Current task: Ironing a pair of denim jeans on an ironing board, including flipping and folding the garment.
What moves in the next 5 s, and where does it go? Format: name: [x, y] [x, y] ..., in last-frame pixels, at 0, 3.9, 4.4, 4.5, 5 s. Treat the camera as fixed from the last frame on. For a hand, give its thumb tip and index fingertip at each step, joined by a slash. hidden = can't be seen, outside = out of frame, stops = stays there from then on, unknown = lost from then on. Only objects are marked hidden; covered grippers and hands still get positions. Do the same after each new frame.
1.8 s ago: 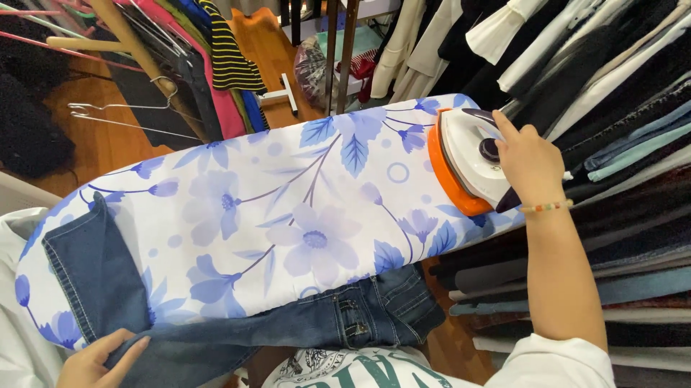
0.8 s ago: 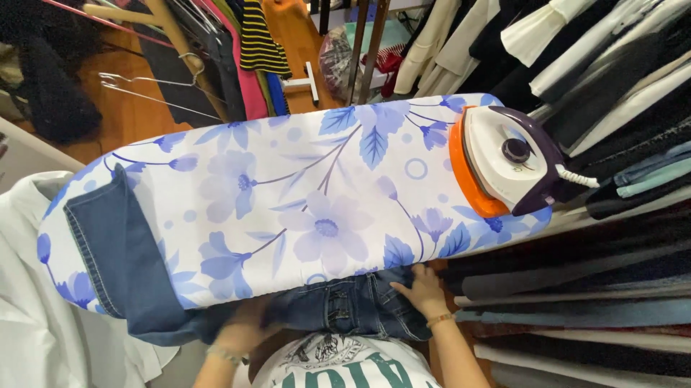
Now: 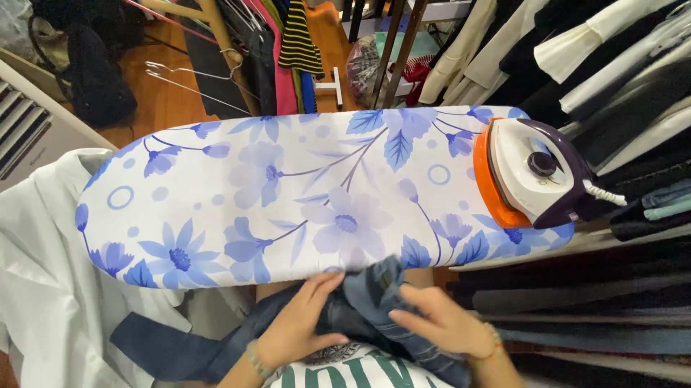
blue denim jeans: [340, 315] [210, 223] [213, 224] [212, 225] [228, 225]
right hand: [391, 311]/[411, 316] [427, 208]/[434, 197] [343, 147]/[358, 149] [343, 149]/[361, 154] [342, 149]/[360, 155]

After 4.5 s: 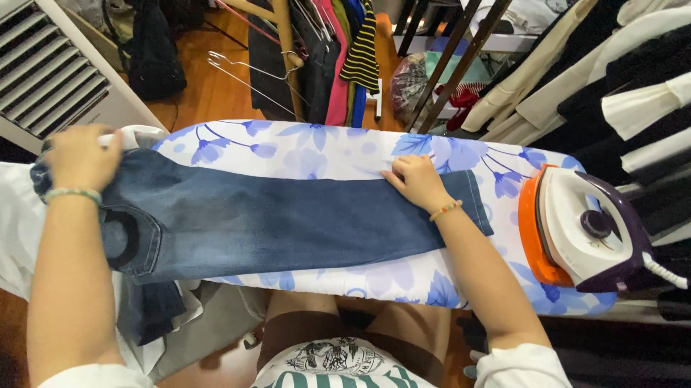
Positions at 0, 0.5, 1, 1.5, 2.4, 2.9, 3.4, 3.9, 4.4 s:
blue denim jeans: [243, 223] [256, 224] [236, 143] [277, 171] [280, 165] [283, 151] [290, 161] [294, 162] [274, 135]
left hand: [124, 138]/[106, 143] [104, 165]/[109, 183] [44, 6]/[34, 5] [131, 83]/[123, 83] [139, 90]/[135, 84] [153, 69]/[145, 57] [168, 122]/[173, 97] [213, 94]/[204, 110] [74, 86]/[84, 91]
right hand: [383, 172]/[399, 179] [381, 171]/[398, 180] [382, 172]/[397, 179] [382, 168]/[396, 178] [382, 170]/[397, 180] [382, 169]/[397, 175] [383, 167]/[397, 177] [384, 169]/[398, 178] [415, 158]/[426, 170]

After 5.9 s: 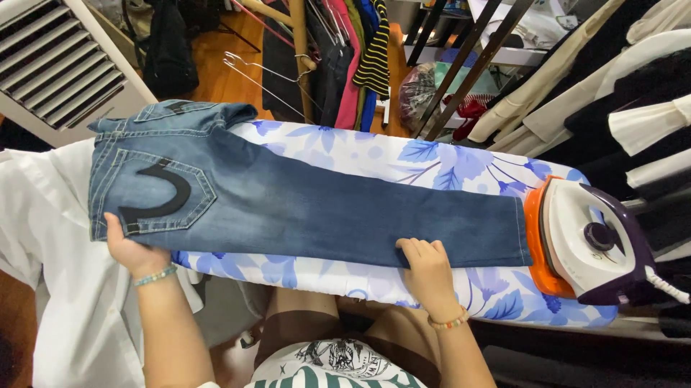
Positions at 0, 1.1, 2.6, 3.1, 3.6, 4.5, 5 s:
blue denim jeans: [281, 207] [305, 219] [300, 206] stops
white and purple iron: [594, 240] [594, 240] [594, 240] [594, 240] [594, 240] [590, 237] [564, 211]
left hand: [107, 215]/[115, 192] [313, 219]/[320, 190] [422, 375]/[429, 370] unknown
right hand: [423, 261]/[399, 247] [341, 258]/[331, 221] [432, 254]/[441, 227] [577, 233]/[613, 224] [514, 198]/[522, 191] [590, 192]/[616, 194] [551, 188]/[595, 203]

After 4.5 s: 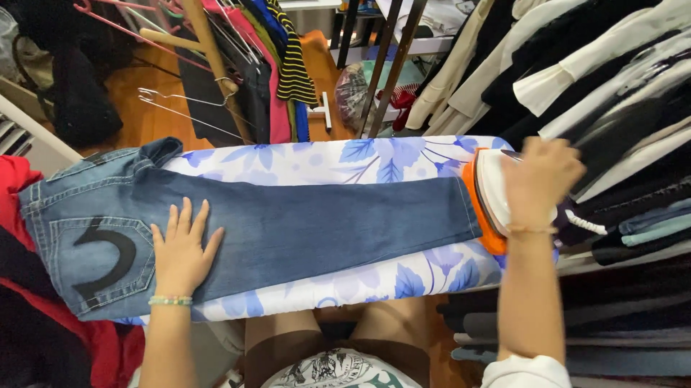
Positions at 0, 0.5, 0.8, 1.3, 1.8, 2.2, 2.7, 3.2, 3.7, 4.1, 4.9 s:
white and purple iron: [518, 194] [489, 177] [378, 217] [392, 220] [420, 224] [458, 250] [443, 222] [496, 293] [498, 242] [391, 215] [349, 232]
left hand: [222, 229]/[208, 204] [235, 236]/[219, 208] [234, 234]/[219, 210] [233, 234]/[216, 209] [232, 234]/[215, 209] [232, 237]/[214, 209] [232, 239]/[214, 210] [229, 239]/[210, 211] [164, 242]/[144, 218] stops
right hand: [508, 154]/[529, 152] [472, 159]/[510, 165] [368, 217]/[391, 196] [386, 224]/[407, 202] [406, 212]/[439, 208] [453, 232]/[488, 243] [448, 198]/[472, 206] [498, 268]/[530, 284] [502, 237]/[523, 225] [382, 202]/[420, 200] [350, 231]/[375, 212]

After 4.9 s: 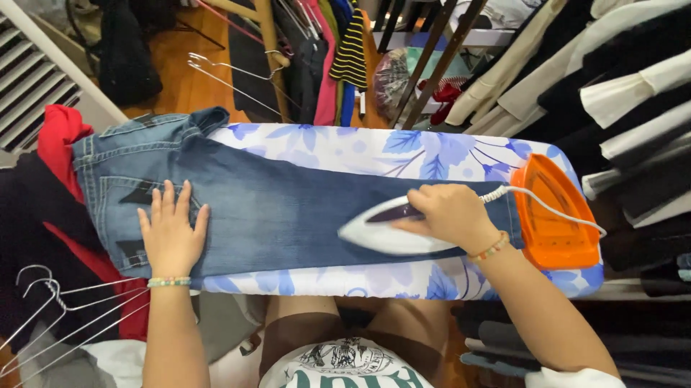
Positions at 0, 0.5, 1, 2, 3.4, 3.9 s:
white and purple iron: [402, 226] [351, 223] [325, 212] [306, 237] [398, 229] [252, 238]
left hand: [206, 206]/[187, 184] [204, 205]/[182, 184] [203, 204]/[180, 184] [189, 207]/[175, 185] [147, 233]/[94, 229] [116, 254]/[125, 266]
right hand: [394, 224]/[423, 208] [344, 222]/[367, 203] [311, 204]/[337, 188] [294, 239]/[313, 210] [389, 229]/[419, 211] [229, 245]/[260, 216]

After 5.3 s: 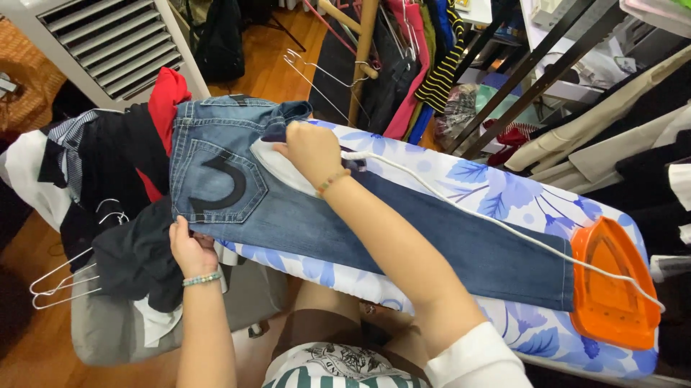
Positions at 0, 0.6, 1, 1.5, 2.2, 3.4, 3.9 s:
blue denim jeans: [318, 216] [313, 216] [317, 216] [315, 201] [321, 207] [332, 204] [332, 204]
white and purple iron: [294, 162] [291, 165] [309, 166] [322, 210] [417, 212] [611, 246] hidden
left hand: [179, 215]/[181, 220] [176, 213]/[182, 229] [176, 213]/[182, 230] [176, 213]/[180, 228] [175, 212]/[184, 227] [349, 239]/[348, 204] [350, 240]/[350, 207]
right hand: [273, 150]/[299, 142] [271, 150]/[298, 146] [293, 149]/[320, 149] [306, 198]/[332, 183] [407, 211]/[437, 202] [635, 240]/[631, 214] unknown

